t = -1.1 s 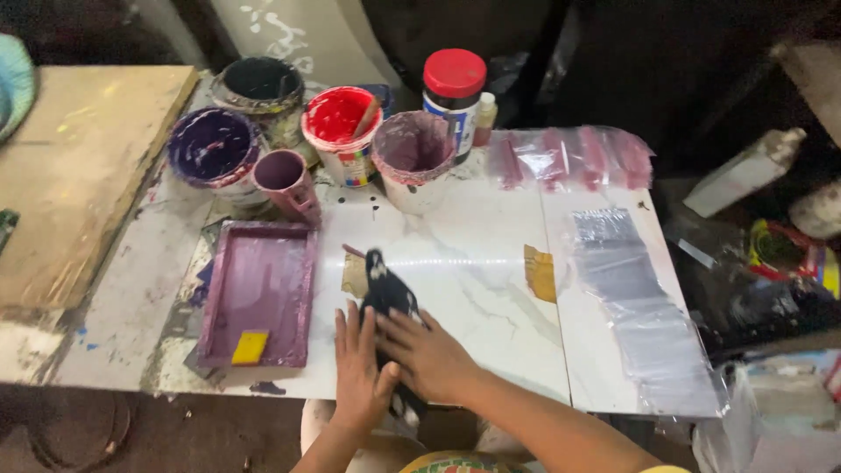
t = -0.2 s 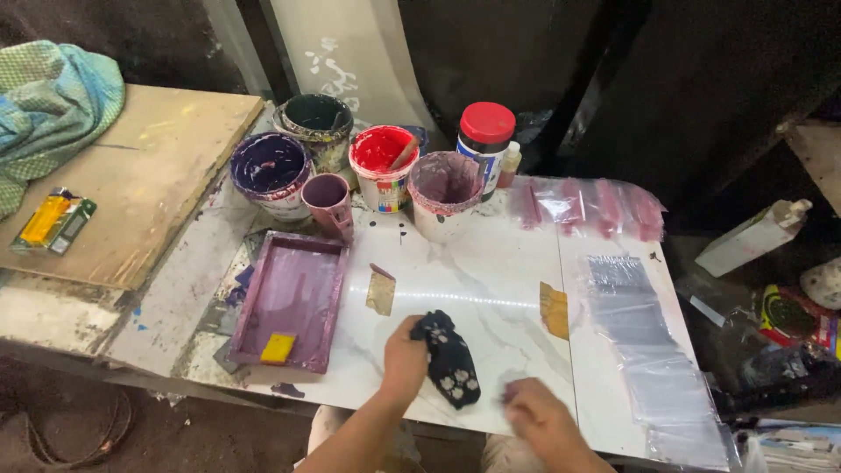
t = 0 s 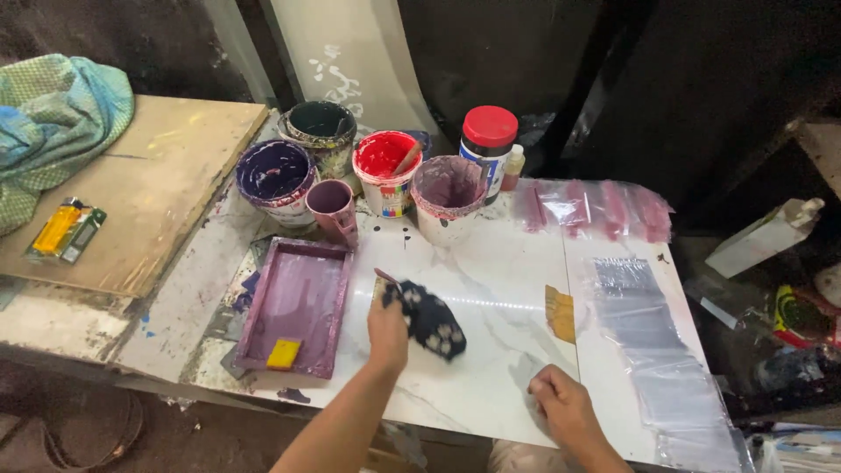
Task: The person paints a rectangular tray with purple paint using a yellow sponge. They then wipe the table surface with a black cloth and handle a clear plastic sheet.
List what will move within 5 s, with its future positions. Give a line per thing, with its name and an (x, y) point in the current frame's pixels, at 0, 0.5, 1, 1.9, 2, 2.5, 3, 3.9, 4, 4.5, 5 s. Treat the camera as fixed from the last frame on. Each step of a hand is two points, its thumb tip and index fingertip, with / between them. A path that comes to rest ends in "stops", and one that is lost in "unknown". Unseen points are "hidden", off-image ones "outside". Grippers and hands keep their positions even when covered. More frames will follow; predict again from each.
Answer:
black floral cloth: (428, 319) (381, 220) stops
clear plastic sheet: hidden hidden hidden (657, 362) (655, 359) (643, 345) (637, 336) (533, 365) (528, 363) (500, 359) (476, 360)
left hand: (394, 305)/(397, 285) (391, 236)/(357, 224) (420, 257)/(391, 240) (493, 366)/(477, 320) (493, 367)/(477, 320) (492, 367)/(476, 321) (487, 362)/(474, 320) (521, 359)/(538, 373) (521, 356)/(515, 375) (459, 332)/(447, 329) (421, 328)/(422, 316)
right hand: (536, 385)/(539, 399) (513, 377)/(506, 352) (512, 377)/(503, 358) (656, 369)/(668, 349) (661, 363)/(681, 351) (660, 356)/(663, 355) (664, 330)/(660, 329) (551, 354)/(550, 354) (550, 356)/(550, 358) (554, 378)/(554, 380) (553, 367)/(556, 343)

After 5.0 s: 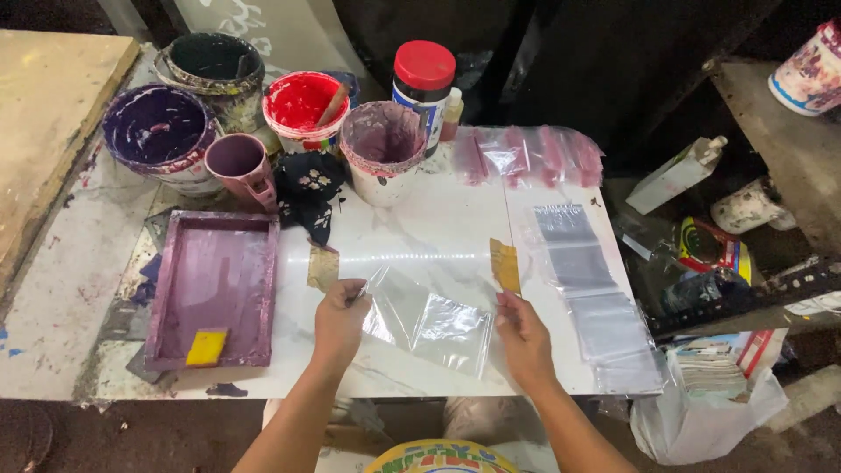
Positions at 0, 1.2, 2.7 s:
clear plastic sheet: (427, 322) (437, 332) (459, 314)
left hand: (366, 298)/(366, 284) (408, 309)/(392, 279) (440, 343)/(441, 324)
right hand: (502, 318)/(504, 294) (461, 312)/(452, 299) (463, 270)/(454, 266)

